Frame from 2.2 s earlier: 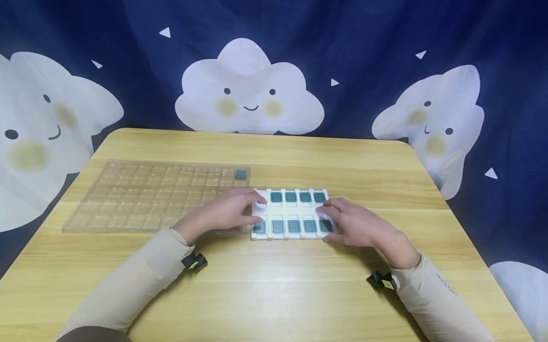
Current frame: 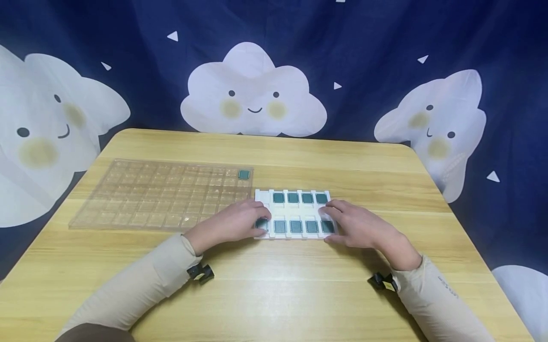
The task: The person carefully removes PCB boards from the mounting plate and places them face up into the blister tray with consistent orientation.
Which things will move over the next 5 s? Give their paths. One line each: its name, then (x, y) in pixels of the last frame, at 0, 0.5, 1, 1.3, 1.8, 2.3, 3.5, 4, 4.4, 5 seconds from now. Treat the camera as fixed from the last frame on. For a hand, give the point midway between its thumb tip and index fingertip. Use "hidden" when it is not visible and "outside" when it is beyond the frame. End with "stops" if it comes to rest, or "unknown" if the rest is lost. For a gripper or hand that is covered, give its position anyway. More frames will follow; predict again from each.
small green square PCB: (262, 224) (261, 218) (259, 211) (256, 202) (250, 190) (245, 179) (234, 167) (231, 168) (230, 171) (232, 174)
left hand: (266, 227) (265, 221) (263, 214) (259, 205) (253, 193) (248, 181) (236, 168) (233, 169) stops

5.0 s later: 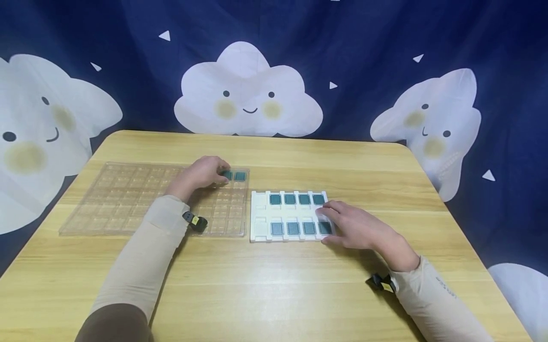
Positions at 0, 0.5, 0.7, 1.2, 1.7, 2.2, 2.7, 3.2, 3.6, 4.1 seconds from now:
left hand: (226, 175) (227, 173) (227, 172) (239, 174) (252, 177) (265, 181) (272, 190) (276, 196) (277, 200) (278, 201)

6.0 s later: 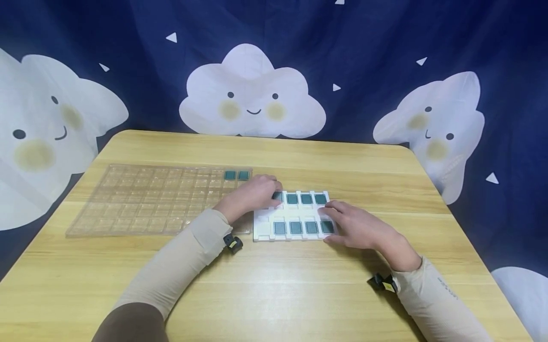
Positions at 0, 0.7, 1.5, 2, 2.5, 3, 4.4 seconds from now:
small green square PCB: (277, 196) (269, 193) (252, 187) (246, 183) (241, 175) (241, 178) (243, 184)
left hand: (280, 198) (272, 196) (256, 188) (249, 184) (243, 175) (243, 179) (245, 187)

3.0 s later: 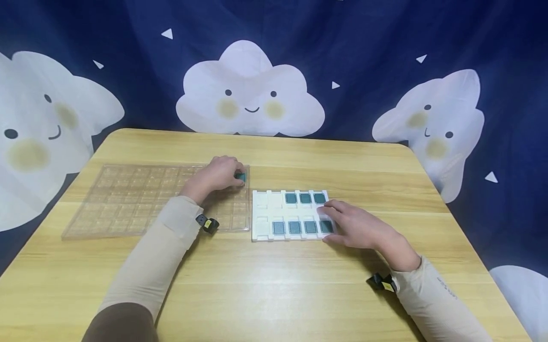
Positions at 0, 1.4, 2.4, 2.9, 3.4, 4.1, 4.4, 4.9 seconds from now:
left hand: (242, 179) (243, 187) (264, 191) (275, 208) (278, 220) (280, 229) stops

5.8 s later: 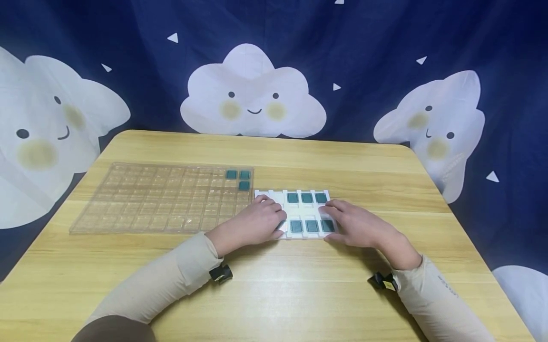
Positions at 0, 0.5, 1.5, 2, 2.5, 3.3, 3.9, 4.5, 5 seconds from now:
small green square PCB: (281, 224) (278, 220) (264, 199) (256, 192) (250, 183) (237, 176) (232, 177) (230, 181) (230, 182)
left hand: (281, 228) (280, 223) (266, 202) (259, 194) (252, 184) (239, 178) (234, 178) (231, 183) (231, 184)

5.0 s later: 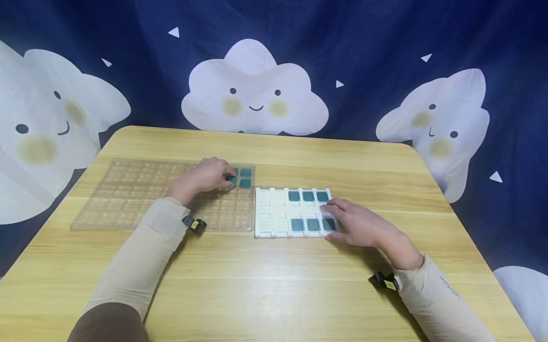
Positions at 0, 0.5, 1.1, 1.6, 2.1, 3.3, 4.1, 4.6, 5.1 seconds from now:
left hand: (232, 182) (232, 182) (236, 178) (248, 177) (266, 177) (295, 190) (295, 198) stops

